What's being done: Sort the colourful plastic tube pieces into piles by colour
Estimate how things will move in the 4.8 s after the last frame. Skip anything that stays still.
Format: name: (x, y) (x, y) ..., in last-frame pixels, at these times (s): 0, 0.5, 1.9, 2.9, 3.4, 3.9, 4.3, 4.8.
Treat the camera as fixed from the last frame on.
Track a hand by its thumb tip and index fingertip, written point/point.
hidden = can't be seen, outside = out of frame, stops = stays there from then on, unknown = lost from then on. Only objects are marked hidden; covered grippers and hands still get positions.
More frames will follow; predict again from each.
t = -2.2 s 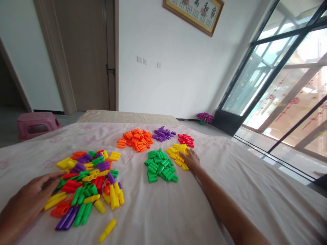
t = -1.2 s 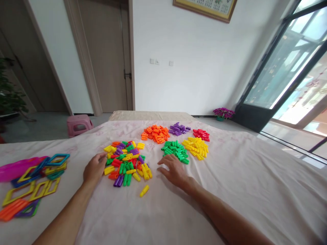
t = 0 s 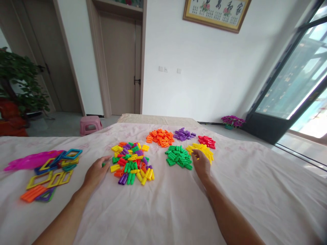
yellow tube piece: (151, 175) (147, 178) (197, 150) hidden hidden hidden hidden hidden
yellow tube piece: hidden hidden (152, 175) (152, 174) (158, 172) (153, 172) (149, 172) (169, 151)
purple tube piece: (150, 167) (150, 167) (150, 167) (148, 169) (152, 171) (156, 166) (141, 169) (124, 162)
left hand: (108, 162)/(110, 157) (110, 162)/(112, 158) (110, 161)/(112, 158) (110, 161)/(112, 158) (110, 161)/(112, 158) (117, 158)/(118, 155) (139, 169)/(140, 166) (128, 162)/(128, 160)
right hand: (192, 155)/(191, 152) (148, 183)/(143, 174) (195, 151)/(196, 147) (155, 178)/(151, 172) (157, 174)/(156, 171) (157, 169)/(155, 168) (146, 174)/(146, 170) (167, 152)/(167, 151)

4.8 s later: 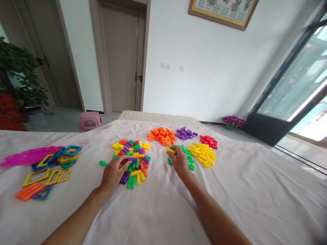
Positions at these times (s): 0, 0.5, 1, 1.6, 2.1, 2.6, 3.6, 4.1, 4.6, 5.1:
yellow tube piece: (171, 150) (206, 150) hidden hidden hidden hidden hidden hidden hidden hidden
purple tube piece: (125, 160) (121, 157) (124, 159) (147, 158) (179, 140) (179, 135) hidden hidden hidden hidden
green tube piece: hidden hidden hidden hidden (147, 158) (147, 158) (152, 154) (162, 145) (183, 146) hidden
left hand: (130, 160)/(130, 158) (125, 157)/(125, 154) (127, 159)/(128, 155) (126, 158)/(128, 155) (104, 152)/(102, 150) (106, 153)/(105, 150) (107, 155)/(109, 153) stops
right hand: (170, 152)/(170, 150) (204, 149)/(204, 145) (156, 162)/(154, 159) (149, 160)/(148, 159) (178, 139)/(178, 140) (177, 139)/(175, 137) (153, 156)/(153, 154) (162, 145)/(163, 144) (186, 142)/(184, 141) (156, 155)/(150, 147)

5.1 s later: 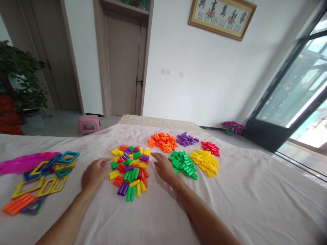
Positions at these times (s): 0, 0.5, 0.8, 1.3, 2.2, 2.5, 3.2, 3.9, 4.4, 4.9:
purple tube piece: (145, 159) (147, 159) (154, 155) (177, 152) hidden hidden hidden hidden hidden hidden
yellow tube piece: hidden hidden (135, 163) (135, 163) (135, 163) (135, 163) (139, 162) (152, 154) (172, 146) (205, 151)
right hand: (156, 163)/(150, 154) (148, 163)/(146, 158) (157, 155)/(155, 154) (179, 151)/(177, 152) (166, 151)/(164, 149) (144, 165)/(138, 158) (145, 167)/(136, 160) (154, 156)/(154, 154) (175, 147)/(173, 144) (206, 151)/(207, 149)

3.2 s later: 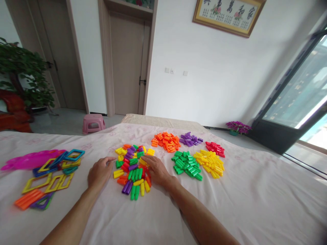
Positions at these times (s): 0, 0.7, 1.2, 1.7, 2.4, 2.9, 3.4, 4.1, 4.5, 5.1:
yellow tube piece: (143, 162) (156, 154) (176, 146) (211, 152) hidden hidden hidden hidden hidden hidden
right hand: (149, 167)/(140, 160) (158, 156)/(158, 154) (179, 147)/(177, 144) (211, 151)/(212, 150) (158, 179)/(155, 167) (159, 181)/(156, 172) stops

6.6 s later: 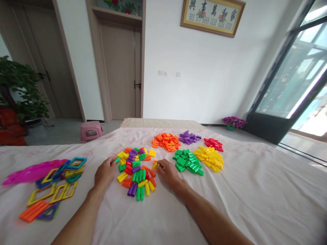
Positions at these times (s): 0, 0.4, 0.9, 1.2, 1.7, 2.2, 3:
short yellow tube piece: (155, 166) (159, 167) (160, 166) (160, 167) (158, 168) (190, 146) hidden
right hand: (158, 167)/(155, 166) (163, 165)/(159, 162) (160, 169)/(157, 163) (163, 164)/(159, 160) (162, 169)/(158, 165) (193, 148)/(191, 145) (190, 153)/(187, 156)

